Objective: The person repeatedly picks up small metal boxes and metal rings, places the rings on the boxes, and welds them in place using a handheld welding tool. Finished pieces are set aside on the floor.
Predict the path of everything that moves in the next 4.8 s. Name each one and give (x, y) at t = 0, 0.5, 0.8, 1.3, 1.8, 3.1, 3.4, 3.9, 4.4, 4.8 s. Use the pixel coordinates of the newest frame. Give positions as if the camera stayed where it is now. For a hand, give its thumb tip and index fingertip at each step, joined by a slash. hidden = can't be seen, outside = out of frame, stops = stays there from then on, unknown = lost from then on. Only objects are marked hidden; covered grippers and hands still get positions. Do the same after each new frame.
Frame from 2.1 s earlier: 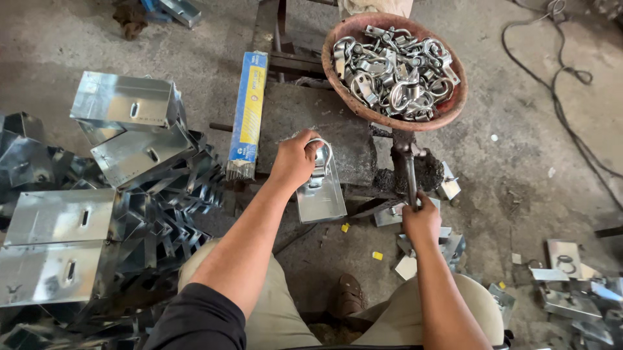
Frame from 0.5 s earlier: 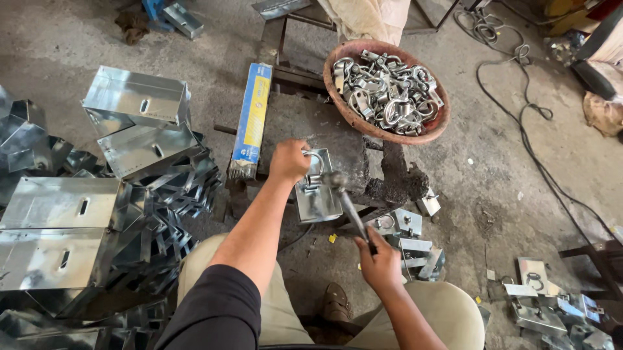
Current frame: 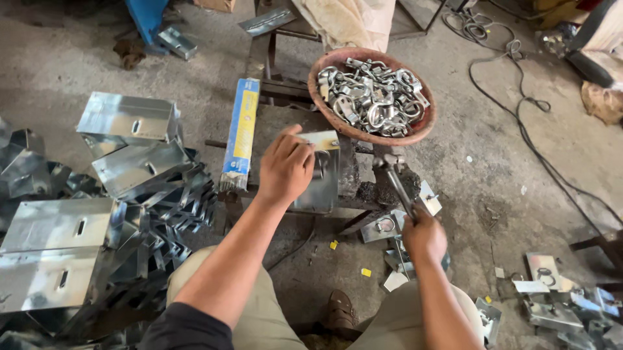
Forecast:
welding electrode holder: hidden hidden hidden (538, 294) (438, 228) (420, 224) stops
slotted sheet-metal box: (316, 173) (306, 152) (303, 150) (309, 149) (307, 148) (304, 147) stops
metal ring with tab: (321, 163) (309, 149) (304, 146) (308, 143) (307, 142) (304, 141) stops
left hand: (310, 156)/(307, 155) (310, 161)/(307, 145) (305, 140)/(304, 136) (306, 140)/(303, 133) (301, 138)/(302, 134) (299, 136)/(300, 133) (298, 136)/(298, 133) (297, 137)/(298, 133) (294, 136)/(295, 133) (294, 136)/(292, 132)
right hand: (407, 218)/(415, 206) (413, 214)/(420, 201) (478, 280)/(496, 277) (569, 291)/(550, 286) (428, 224)/(445, 212) (395, 232)/(420, 218) stops

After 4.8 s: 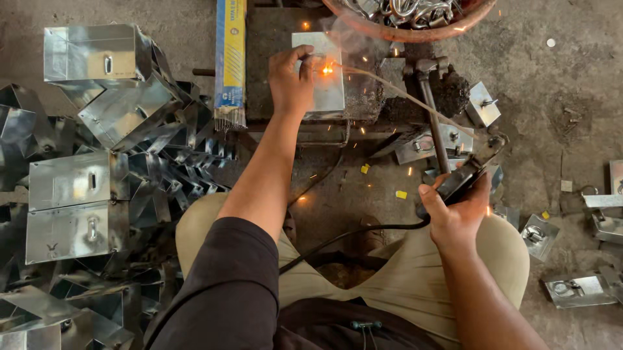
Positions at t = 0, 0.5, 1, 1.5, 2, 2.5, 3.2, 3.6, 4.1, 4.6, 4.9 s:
welding electrode holder: (461, 180) (456, 174) (455, 174) (458, 179) (472, 181) (464, 189) (477, 190) (471, 178) (458, 173) (464, 177) (468, 171)
slotted sheet-metal box: (319, 73) (319, 72) (319, 72) (316, 72) (310, 79) (308, 59) (308, 63) (307, 92) (311, 83) (316, 80) (317, 76)
metal ring with tab: (318, 66) (318, 64) (317, 63) (316, 63) (311, 71) (288, 47) (301, 57) (305, 90) (312, 81) (318, 72) hidden
left hand: (311, 58)/(309, 52) (313, 58)/(310, 54) (310, 57)/(308, 54) (308, 55)/(305, 53) (298, 84)/(271, 72) (304, 86)/(273, 77) (280, 95)/(272, 79) (262, 127)/(256, 62) (263, 119)/(260, 55) (267, 114)/(266, 48) (266, 115)/(265, 43)
right hand: (423, 186)/(459, 170) (419, 186)/(453, 166) (419, 185)/(451, 166) (426, 185)/(459, 164) (495, 174)/(479, 160) (498, 182)/(467, 174) (501, 190)/(477, 169) (440, 190)/(462, 167) (428, 191)/(451, 167) (436, 191)/(457, 167) (438, 193)/(457, 166)

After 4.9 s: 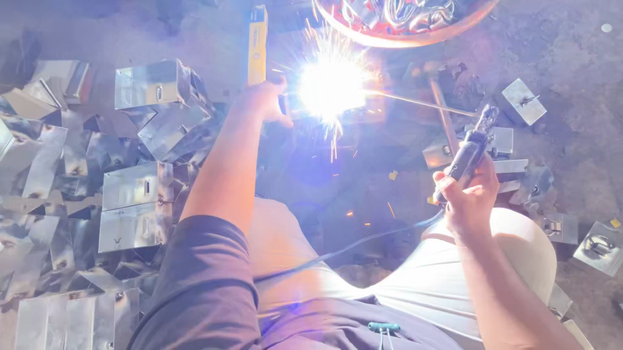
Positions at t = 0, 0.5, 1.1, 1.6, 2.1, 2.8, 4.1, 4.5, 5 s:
welding electrode holder: (469, 154) (463, 161) (462, 156) (462, 154) (484, 155) (318, 218) (308, 215) stops
slotted sheet-metal box: (326, 91) (321, 97) (318, 98) (318, 99) (317, 111) stops
left hand: (289, 130)/(285, 73) (285, 135)/(278, 79) (284, 136)/(276, 81) (284, 138)/(276, 83) (330, 148)/(311, 124) (383, 195)/(383, 192) (393, 198)/(390, 189) (392, 199)/(389, 187) (390, 203)/(386, 187)
right hand: (442, 178)/(461, 151) (444, 176)/(454, 151) (447, 170)/(453, 148) (443, 170)/(450, 147) (484, 166)/(489, 142) (320, 236)/(319, 205) (313, 232)/(306, 201) stops

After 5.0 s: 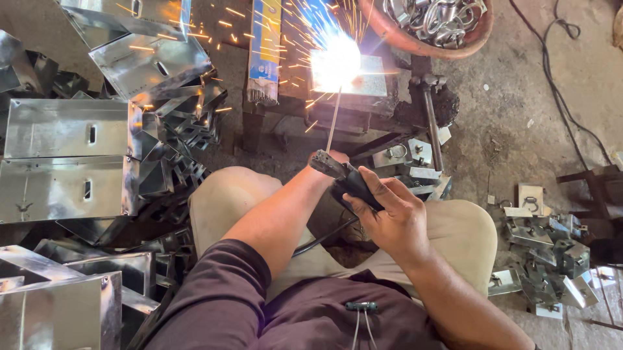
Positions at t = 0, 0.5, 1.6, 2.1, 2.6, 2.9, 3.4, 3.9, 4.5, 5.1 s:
welding electrode holder: (350, 181) (371, 174) (413, 254) hidden hidden hidden hidden hidden hidden hidden
slotted sheet-metal box: (349, 75) (349, 75) (300, 51) (532, 177) (572, 264) hidden hidden hidden hidden hidden
slotted sheet-metal box: (127, 10) (127, 10) (127, 10) (127, 10) (127, 10) (127, 10) (127, 10) outside outside (345, 87)
thin dark metal strip: hidden hidden hidden (428, 245) (475, 245) (436, 213) (355, 149) (356, 139) (362, 132) (352, 128)
left hand: (352, 179)/(347, 164) (350, 186)/(342, 167) (283, 83)/(285, 47) (564, 234)/outside (366, 155)/(369, 121) (221, 164)/(190, 132) (25, 104)/outside outside outside (334, 93)/(336, 60)
right hand: (349, 198)/(361, 165) (372, 189)/(391, 164) (425, 249)/(414, 250) (423, 247)/(418, 250) (492, 237)/(486, 236) (490, 148)/(489, 147) (374, 110)/(373, 110) (373, 109)/(371, 107) (379, 115)/(377, 112) (361, 128)/(360, 124)

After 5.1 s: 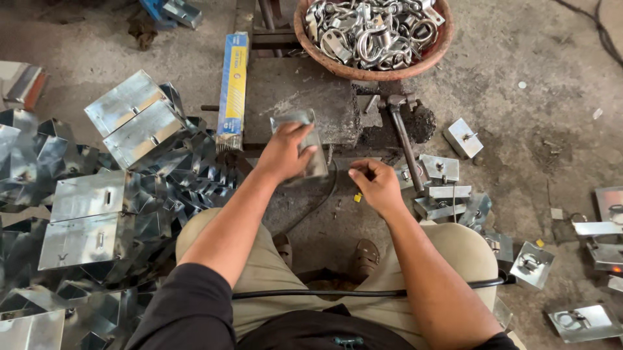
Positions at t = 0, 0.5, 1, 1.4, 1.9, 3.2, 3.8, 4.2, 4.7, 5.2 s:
ball-peen hammer: (405, 141) (405, 141) (405, 141) (408, 126) (402, 139) (352, 163) (376, 132) (326, 142) (388, 146) (373, 144)
slotted sheet-metal box: (300, 146) (318, 145) (305, 148) (305, 148) (303, 155) (308, 151) (304, 116) (297, 114) (290, 100) (294, 116)
metal ring with tab: hidden hidden (369, 53) (306, 125) (308, 131) (315, 136) (319, 128) (322, 121) (287, 83) (298, 113)
left hand: (315, 146)/(311, 118) (348, 96)/(341, 79) (375, 56)/(370, 61) (309, 108)/(306, 109) (309, 115)/(309, 114) (312, 120)/(307, 105) (313, 111)/(307, 101) (294, 106)/(291, 101) (293, 131)/(295, 119) (296, 110)/(295, 103)
right hand: (352, 171)/(353, 166) (336, 165)/(340, 159) (372, 156)/(380, 146) (397, 152)/(420, 134) (407, 171)/(420, 153) (388, 206)/(400, 190) (410, 189)/(422, 173) (366, 183)/(378, 167) (410, 179)/(416, 159) (431, 187)/(445, 171)

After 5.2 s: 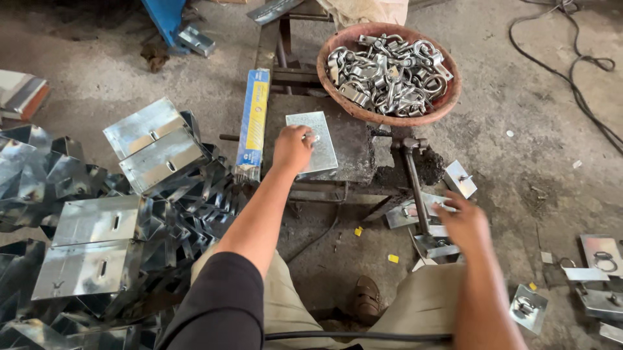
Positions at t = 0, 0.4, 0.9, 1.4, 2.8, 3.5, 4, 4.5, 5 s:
welding electrode holder: hidden hidden (610, 256) (425, 205) (412, 207) (412, 204) (412, 205) (409, 202) (429, 202)
left hand: (310, 136)/(309, 130) (310, 131)/(308, 125) (309, 129)/(309, 122) (306, 128)/(306, 125) (301, 127)/(302, 124) (297, 128)/(300, 123) (297, 128)/(302, 122) (293, 127)/(297, 121) (289, 123)/(287, 118)
right hand: (438, 209)/(450, 194) (526, 293)/(536, 286) outside/(622, 241) (398, 213)/(421, 198) (386, 219)/(408, 194) (388, 219)/(408, 201) (386, 218)/(407, 201) (385, 218)/(406, 199) (405, 209)/(426, 197)

